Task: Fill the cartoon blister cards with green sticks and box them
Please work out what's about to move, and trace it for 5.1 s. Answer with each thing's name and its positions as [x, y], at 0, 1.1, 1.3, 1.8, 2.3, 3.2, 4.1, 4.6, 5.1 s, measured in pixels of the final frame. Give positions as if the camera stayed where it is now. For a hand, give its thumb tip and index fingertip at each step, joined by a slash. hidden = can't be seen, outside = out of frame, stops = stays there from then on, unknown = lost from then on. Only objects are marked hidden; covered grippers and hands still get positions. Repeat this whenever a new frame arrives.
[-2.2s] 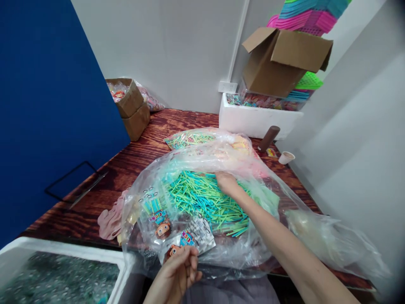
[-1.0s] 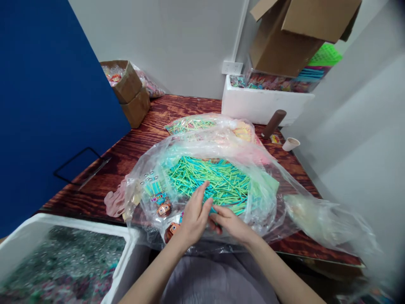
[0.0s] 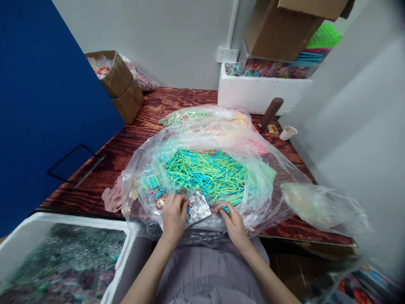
cartoon-printed clear packet: [189, 211] [172, 209] [176, 212] [185, 216] [184, 212] [198, 222] [200, 224] [199, 224] [197, 238]
bunch of blue sticks: [225, 209] [225, 211] [225, 211] [225, 210] [222, 195] [222, 178] [212, 200] [202, 214] [199, 228]
left hand: [187, 199]/[187, 203] [174, 190]/[172, 200] [179, 193]/[178, 201] [186, 197]/[185, 200] [183, 199]/[187, 200] [202, 210]/[208, 209] [202, 212]/[205, 211] [199, 210]/[201, 205] [200, 214]/[202, 212]
right hand: [221, 210]/[217, 212] [221, 211]/[217, 213] [221, 211]/[217, 213] [221, 210]/[217, 212] [223, 196]/[218, 197] [220, 173]/[222, 173] [209, 198]/[205, 197] [209, 200]/[204, 200] [202, 211]/[197, 214]

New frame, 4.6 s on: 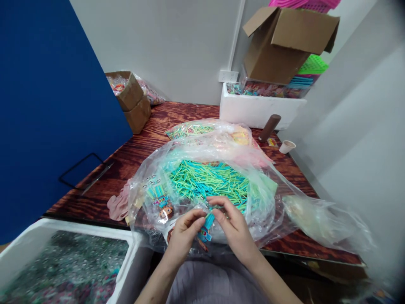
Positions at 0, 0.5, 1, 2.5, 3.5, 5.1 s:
cartoon-printed clear packet: [206, 231] [205, 245] [157, 191] [161, 194] stops
bunch of blue sticks: [209, 222] [207, 236] [153, 183] [157, 186] stops
left hand: [205, 219]/[206, 215] [206, 223]/[207, 222] [155, 182]/[148, 177] [196, 195]/[196, 190] [208, 198]/[209, 188] [240, 237]/[242, 210]
right hand: [215, 209]/[210, 209] [208, 219]/[204, 222] [219, 203]/[216, 206] [226, 174]/[227, 180] [218, 205]/[217, 207] [221, 217]/[217, 213]

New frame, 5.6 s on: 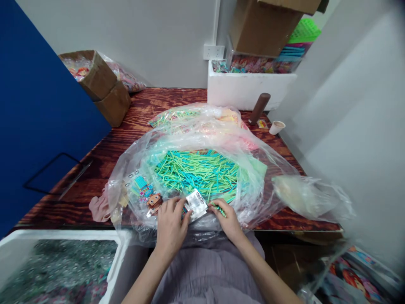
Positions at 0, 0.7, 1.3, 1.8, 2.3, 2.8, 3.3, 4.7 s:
cartoon-printed clear packet: [188, 209] [188, 209] [188, 209] [188, 209] [188, 209] [188, 209] [188, 209] [164, 230]
bunch of green sticks: [220, 209] [211, 204] [220, 208] [221, 205] [221, 206] stops
left hand: [190, 210]/[188, 199] [211, 206]/[212, 200] [190, 205]/[186, 195] [191, 207]/[185, 200] [185, 200]/[183, 195] [185, 201]/[183, 193] [188, 208]/[185, 205] [173, 201]/[170, 213]

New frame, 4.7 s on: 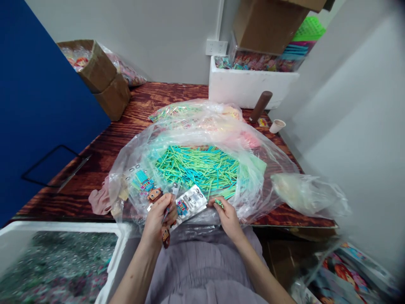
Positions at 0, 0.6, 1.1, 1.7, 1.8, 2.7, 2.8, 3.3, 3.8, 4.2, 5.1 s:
cartoon-printed clear packet: [167, 221] [169, 221] [177, 208] [177, 208] [179, 209] [165, 215] [165, 214] [165, 212] [167, 215] [171, 215] [167, 219]
bunch of green sticks: [220, 203] [219, 203] [219, 203] [219, 204] [219, 204] [222, 192] [222, 191] [221, 187] [221, 190] [220, 184] [222, 176]
left hand: [174, 195]/[171, 207] [176, 199]/[174, 210] [175, 194]/[177, 197] [179, 195]/[181, 195] [181, 195]/[183, 194] [171, 196]/[170, 198] [171, 196]/[171, 199] [170, 196]/[170, 199] [170, 197]/[171, 200] [174, 197]/[174, 200] [171, 201]/[172, 207]
right hand: [215, 203]/[209, 203] [215, 203]/[210, 205] [215, 203]/[209, 203] [214, 204]/[210, 205] [215, 203]/[210, 205] [217, 193]/[213, 194] [216, 192]/[212, 193] [215, 188]/[212, 187] [216, 191]/[212, 190] [216, 185]/[212, 182] [221, 177]/[217, 180]

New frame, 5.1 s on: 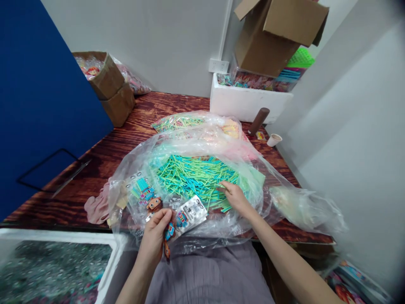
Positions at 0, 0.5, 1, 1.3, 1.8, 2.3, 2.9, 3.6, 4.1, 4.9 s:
cartoon-printed clear packet: [169, 231] [172, 232] [173, 233] [170, 232] [182, 229] [185, 232] [199, 237] [198, 231] [200, 228] [191, 225]
bunch of green sticks: [223, 187] [223, 198] [219, 207] [218, 211] [217, 212] [218, 213] [218, 190] [210, 207] [204, 220] [194, 216]
left hand: [172, 212]/[173, 218] [176, 213]/[176, 218] [177, 215]/[177, 221] [175, 212]/[176, 218] [185, 211]/[187, 214] [187, 215]/[190, 217] [201, 218]/[204, 221] [197, 219]/[201, 213] [197, 216]/[201, 213] [184, 211]/[187, 208]
right hand: [222, 188]/[217, 191] [218, 199]/[216, 200] [213, 208]/[208, 209] [211, 212]/[207, 214] [211, 213]/[206, 215] [212, 214]/[207, 216] [218, 185]/[217, 184] [207, 211]/[203, 198] [212, 212]/[207, 203] [204, 209]/[201, 199]

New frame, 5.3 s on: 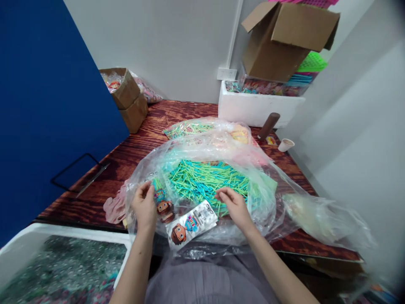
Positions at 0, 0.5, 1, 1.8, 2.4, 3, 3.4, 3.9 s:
bunch of green sticks: hidden hidden [220, 170] [228, 219] [236, 215] [234, 209] [235, 209] [234, 220]
left hand: [153, 186]/[150, 183] [158, 195]/[149, 187] [163, 200]/[157, 191] [228, 207]/[230, 194] [198, 218]/[199, 208] [197, 217]/[195, 206] [194, 212]/[195, 216] [190, 209]/[191, 217]
right hand: [220, 192]/[216, 194] [215, 168]/[210, 166] [221, 173]/[220, 175] [223, 220]/[222, 219] [233, 216]/[230, 219] [233, 206]/[230, 210] [229, 212]/[227, 208] [228, 220]/[223, 221]

